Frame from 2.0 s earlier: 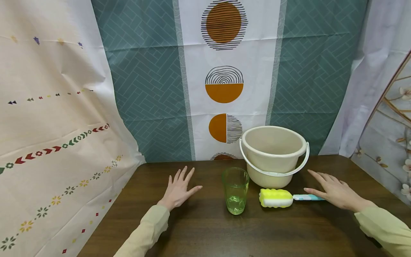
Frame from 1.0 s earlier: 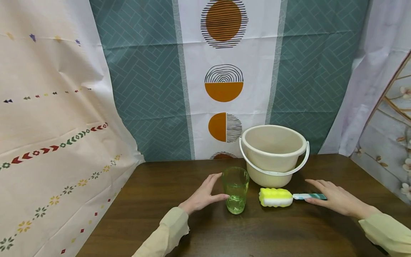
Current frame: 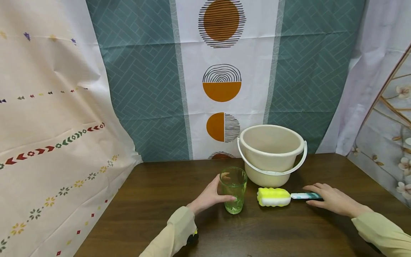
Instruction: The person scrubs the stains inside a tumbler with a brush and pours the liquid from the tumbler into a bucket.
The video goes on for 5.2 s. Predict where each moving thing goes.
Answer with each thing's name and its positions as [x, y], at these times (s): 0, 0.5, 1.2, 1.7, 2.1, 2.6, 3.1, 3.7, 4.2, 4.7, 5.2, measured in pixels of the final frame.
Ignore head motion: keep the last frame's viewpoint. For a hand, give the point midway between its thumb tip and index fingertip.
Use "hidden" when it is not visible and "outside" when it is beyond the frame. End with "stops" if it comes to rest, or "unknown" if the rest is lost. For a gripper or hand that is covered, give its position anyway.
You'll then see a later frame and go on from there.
yellow sponge brush with teal handle: [301, 196] [301, 196] [301, 195] [300, 193] [300, 192] [300, 191] [300, 189] [303, 182] [299, 169] [291, 162] [279, 154]
right hand: [304, 196] [305, 197] [309, 198] [310, 197] [311, 194] [314, 193] [313, 192] [313, 184] [313, 172] [304, 163] [295, 152]

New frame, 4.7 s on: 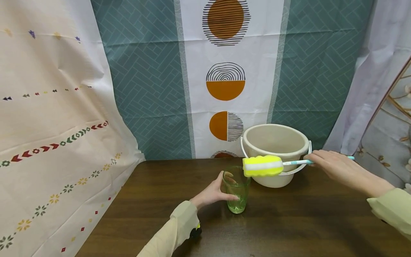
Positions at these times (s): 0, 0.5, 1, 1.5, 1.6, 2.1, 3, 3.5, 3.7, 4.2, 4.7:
yellow sponge brush with teal handle: [295, 163] [284, 154] [274, 152] [269, 151] [268, 151] [262, 153] [250, 155] [247, 159] [246, 160] [245, 164] [245, 166]
right hand: [309, 164] [300, 153] [293, 144] [284, 141] [282, 141] [272, 141] [255, 143] [249, 147] [248, 148] [247, 153] [247, 155]

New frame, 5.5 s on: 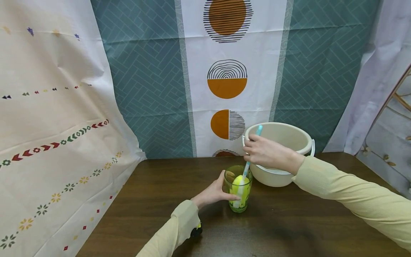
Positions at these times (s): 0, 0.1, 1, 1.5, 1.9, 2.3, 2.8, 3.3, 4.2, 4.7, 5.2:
yellow sponge brush with teal handle: [247, 166] [247, 166] [247, 163] [247, 162] [247, 160] [248, 158] [249, 158] stops
right hand: [249, 156] [249, 155] [249, 152] [248, 150] [249, 147] [251, 145] [253, 146] [251, 145] [252, 140] stops

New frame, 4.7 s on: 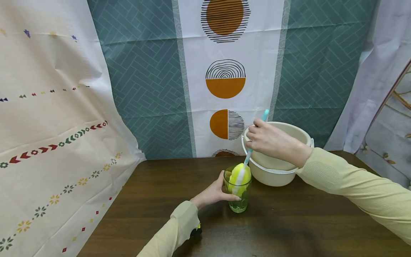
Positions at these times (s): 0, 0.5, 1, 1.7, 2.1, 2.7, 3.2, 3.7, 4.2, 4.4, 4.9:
right hand: [252, 141] [253, 142] [253, 144] [254, 141] [259, 141] [258, 148] [254, 147] [255, 145] [259, 145] [260, 146] [256, 147]

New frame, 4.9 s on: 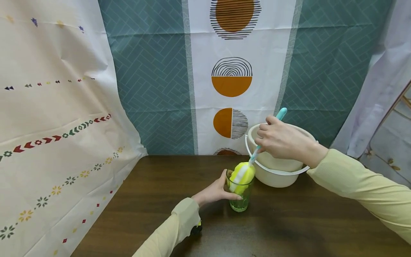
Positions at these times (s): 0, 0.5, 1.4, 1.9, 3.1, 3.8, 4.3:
yellow sponge brush with teal handle: [256, 152] [252, 156] [250, 162] [250, 164] [250, 167] [251, 165] [252, 162]
right hand: [262, 147] [254, 151] [252, 157] [251, 159] [251, 163] [252, 160] [252, 158]

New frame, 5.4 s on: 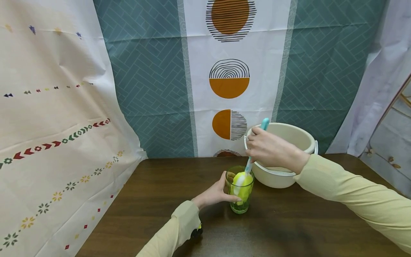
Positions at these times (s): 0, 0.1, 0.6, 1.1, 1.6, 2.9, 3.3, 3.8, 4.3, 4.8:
yellow sponge brush with teal handle: [250, 161] [250, 161] [251, 158] [251, 158] [253, 158] [254, 153] [254, 155] [253, 154] [254, 150] [257, 149]
right hand: [251, 157] [251, 156] [252, 153] [252, 151] [253, 152] [256, 149] [257, 149] [255, 148] [259, 146] [261, 145]

